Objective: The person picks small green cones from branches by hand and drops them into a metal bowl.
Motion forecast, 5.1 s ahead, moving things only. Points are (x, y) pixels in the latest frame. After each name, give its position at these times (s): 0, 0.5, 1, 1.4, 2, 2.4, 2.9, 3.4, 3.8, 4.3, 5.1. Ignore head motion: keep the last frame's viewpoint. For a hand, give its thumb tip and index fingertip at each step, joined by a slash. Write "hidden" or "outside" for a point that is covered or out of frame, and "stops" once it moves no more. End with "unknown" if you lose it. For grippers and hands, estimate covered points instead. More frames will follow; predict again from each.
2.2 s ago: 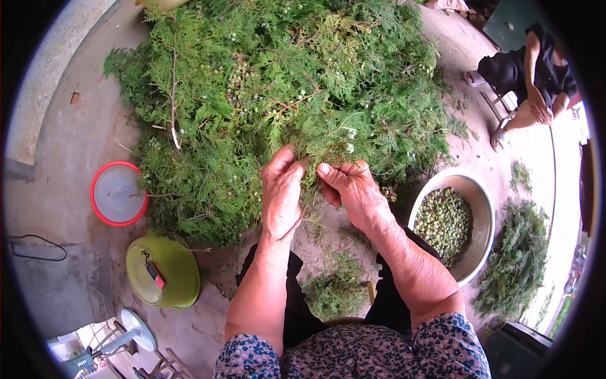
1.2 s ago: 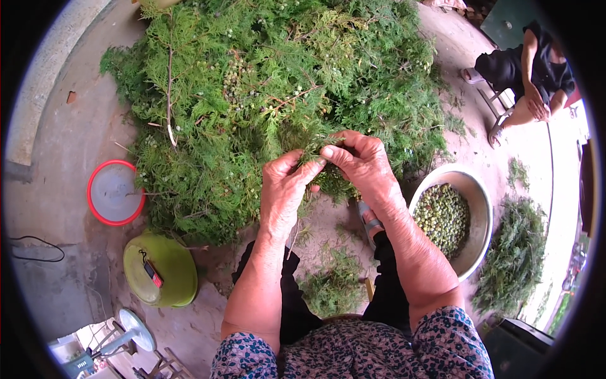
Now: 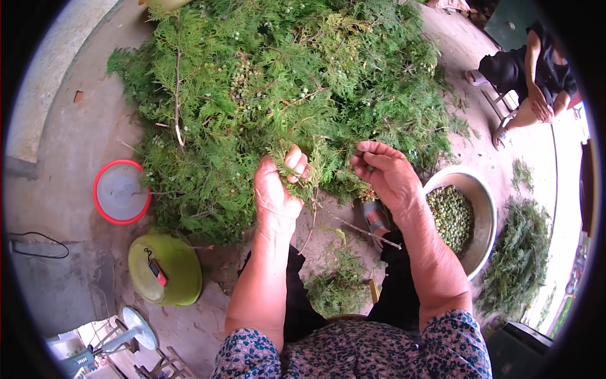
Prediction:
leafy cypress branch with long stem: (295, 161) (270, 159) (292, 149) (342, 160) hidden hidden hidden hidden hidden hidden hidden
forked cypress sprig with green cones: hidden hidden hidden hidden hidden hidden (302, 109) (356, 107) (417, 189) (377, 289) (323, 325)
left hand: (280, 144)/(290, 147) (258, 141)/(268, 136) (271, 148)/(281, 139) (252, 144)/(259, 139) (232, 156)/(239, 157) (239, 163)/(243, 163) (249, 170)/(254, 161) (233, 167)/(239, 160) (335, 208)/(342, 201) (347, 302)/(343, 278) (320, 332)/(319, 318)
right hand: (371, 150)/(366, 145) (529, 206)/(536, 194) (309, 206)/(320, 199) (395, 213)/(395, 213) (510, 191)/(508, 191) (339, 138)/(337, 130) (306, 111)/(303, 108) (355, 99)/(350, 108) (432, 158)/(419, 161) (393, 274)/(382, 277) (331, 329)/(333, 320)

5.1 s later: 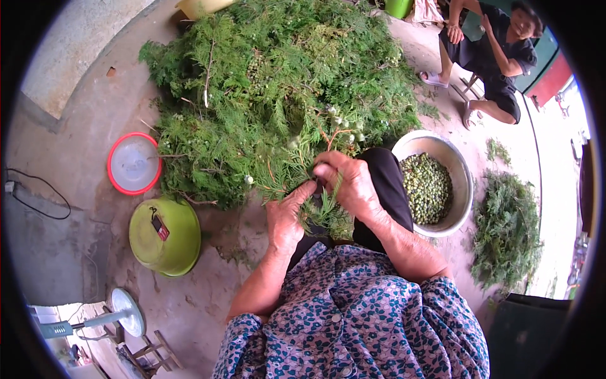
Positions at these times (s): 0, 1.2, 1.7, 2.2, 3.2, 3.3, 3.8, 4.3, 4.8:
forked cypress sprig with green cones: (312, 172) (339, 185) (336, 178) (341, 179) (338, 183) (333, 185) (336, 178) (334, 186) (335, 187)
left hand: (311, 185)/(309, 175) (339, 186)/(347, 183) (333, 180)/(334, 183) (337, 186)/(337, 184) (336, 185)/(334, 177) (334, 188)/(332, 179) (339, 180)/(336, 174) (338, 185)/(334, 179) (340, 189)/(336, 186)
right hand: (318, 167)/(319, 162) (351, 176)/(346, 184) (420, 156)/(413, 155) (372, 163)/(365, 158) (334, 190)/(332, 191) (332, 190)/(330, 190) (354, 168)/(352, 162) (336, 184)/(341, 168) (352, 172)/(346, 176)

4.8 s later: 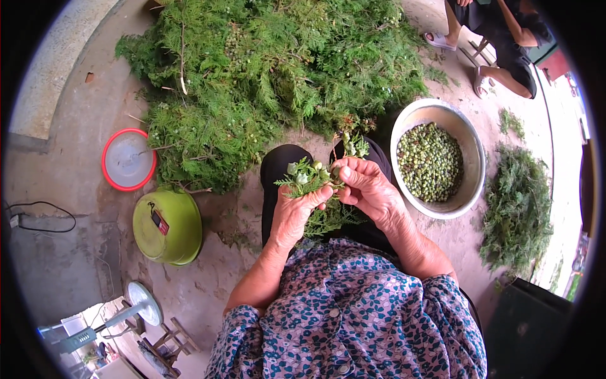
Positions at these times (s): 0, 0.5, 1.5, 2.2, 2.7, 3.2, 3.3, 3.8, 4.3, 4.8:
forked cypress sprig with green cones: (324, 185) (324, 190) (323, 189) (326, 191) (325, 189) (314, 189) (312, 186) (317, 176) (332, 197) (349, 181)
left hand: (329, 187)/(326, 182) (332, 197)/(332, 192) (318, 183)/(319, 181) (335, 197)/(334, 204) (330, 183)/(330, 188) (293, 171)/(301, 178) (283, 166)/(296, 177) (270, 161)/(286, 186) (322, 197)/(324, 178) (348, 179)/(347, 188)
right hand: (343, 167)/(336, 170) (330, 172)/(317, 169) (326, 189)/(326, 170) (326, 175)/(320, 181) (327, 182)/(329, 166) (449, 142)/(453, 134) (468, 152)/(480, 144) (420, 139)/(418, 131) (347, 174)/(351, 158) (370, 157)/(372, 148)

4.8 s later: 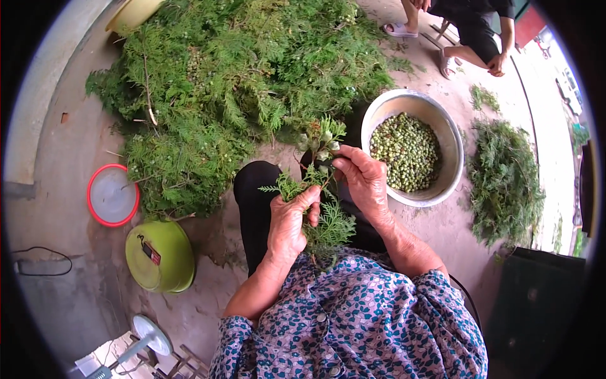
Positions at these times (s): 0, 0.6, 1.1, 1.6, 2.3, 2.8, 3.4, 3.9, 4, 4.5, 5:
forked cypress sprig with green cones: (317, 189) (318, 183) (305, 191) (281, 193) (297, 187) (303, 189) (310, 189) (317, 195) (318, 195) (320, 198) (310, 192)
left hand: (316, 188)/(317, 196) (315, 186)/(317, 193) (298, 184)/(302, 193) (271, 179)/(277, 180) (296, 189)/(299, 181) (296, 195)/(299, 194) (308, 199)/(306, 191) (310, 205)/(309, 198) (310, 206)/(309, 197) (307, 211)/(311, 200) (297, 201)/(299, 197)
right hand: (335, 163)/(335, 153) (351, 143)/(347, 141) (323, 174)/(311, 154) (400, 129)/(398, 120) (313, 175)/(314, 145) (372, 123)/(370, 120) (325, 164)/(327, 151) (431, 139)/(437, 130) (428, 136)/(432, 129) (326, 179)/(333, 150) (408, 132)/(405, 125)

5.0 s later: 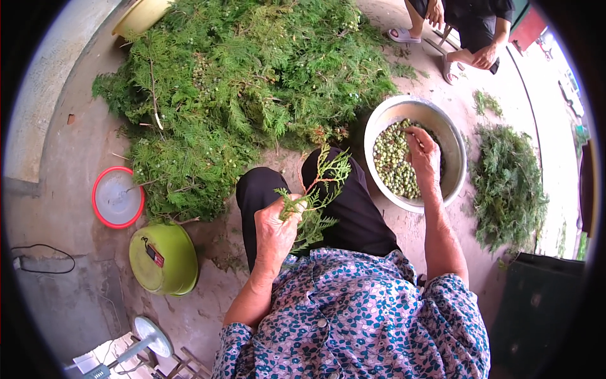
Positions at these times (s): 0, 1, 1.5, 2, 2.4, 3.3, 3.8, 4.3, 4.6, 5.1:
forked cypress sprig with green cones: (312, 197) (263, 196) (495, 121) hidden hidden hidden hidden hidden hidden hidden
left hand: (300, 205)/(301, 201) (231, 181)/(241, 184) (186, 187)/(185, 177) (67, 139)/(63, 113) (248, 182)/(239, 166) (204, 113)/(207, 110) (191, 126)/(195, 121) (197, 123)/(200, 119) (206, 118)/(208, 114) (220, 112)/(221, 108)
right hand: (411, 139)/(408, 132) (295, 226)/(304, 219) (506, 144)/(498, 149) (418, 134)/(412, 131) (378, 143)/(371, 141) (299, 199)/(297, 197) (291, 186)/(287, 184) (278, 152)/(278, 154) (268, 94)/(273, 97) (275, 68)/(278, 76)

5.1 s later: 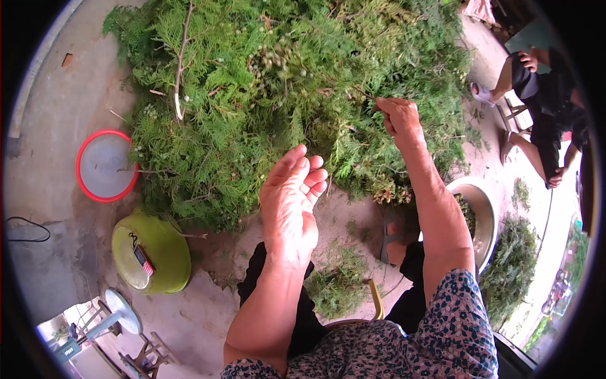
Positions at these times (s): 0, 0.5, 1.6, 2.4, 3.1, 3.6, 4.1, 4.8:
cypress sprig with yellowish cone cluster: (317, 85) (405, 124) (446, 208) (520, 224) (531, 236) (537, 240) (536, 230) (538, 233)
left hand: (302, 161)/(302, 151) (367, 151)/(368, 144) (339, 130)/(356, 122) (405, 166)/(403, 165) (411, 181)/(404, 179) (414, 184)/(409, 173) (414, 175)/(408, 168) (419, 181)/(412, 173)
right hand: (379, 99)/(376, 109) (438, 135)/(431, 145) (390, 216)/(388, 219) (419, 163)/(418, 154) (467, 146)/(466, 144) (424, 177)/(424, 176) (440, 164)/(432, 160) (422, 177)/(421, 173)

